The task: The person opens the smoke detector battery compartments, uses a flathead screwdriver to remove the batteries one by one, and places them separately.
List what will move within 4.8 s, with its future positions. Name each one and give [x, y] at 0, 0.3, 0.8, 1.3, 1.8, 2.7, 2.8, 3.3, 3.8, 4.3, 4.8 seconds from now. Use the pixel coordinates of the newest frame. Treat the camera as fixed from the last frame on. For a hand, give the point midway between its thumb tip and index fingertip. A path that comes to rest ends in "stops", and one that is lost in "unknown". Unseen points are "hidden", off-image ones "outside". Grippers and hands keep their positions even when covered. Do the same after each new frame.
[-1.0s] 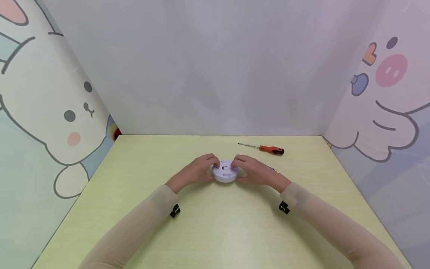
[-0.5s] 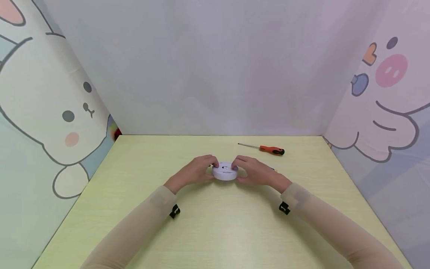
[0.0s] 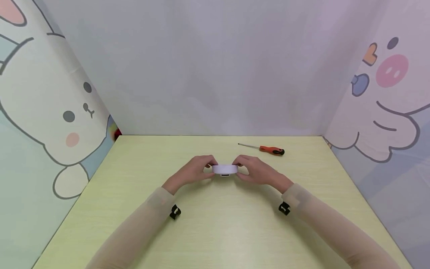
left hand: [216, 173] [216, 171] [216, 164] [215, 159] [214, 159] [213, 166] [213, 166] [213, 168] stops
right hand: [235, 173] [235, 171] [234, 164] [233, 158] [231, 157] [230, 163] [230, 164] [230, 166] stops

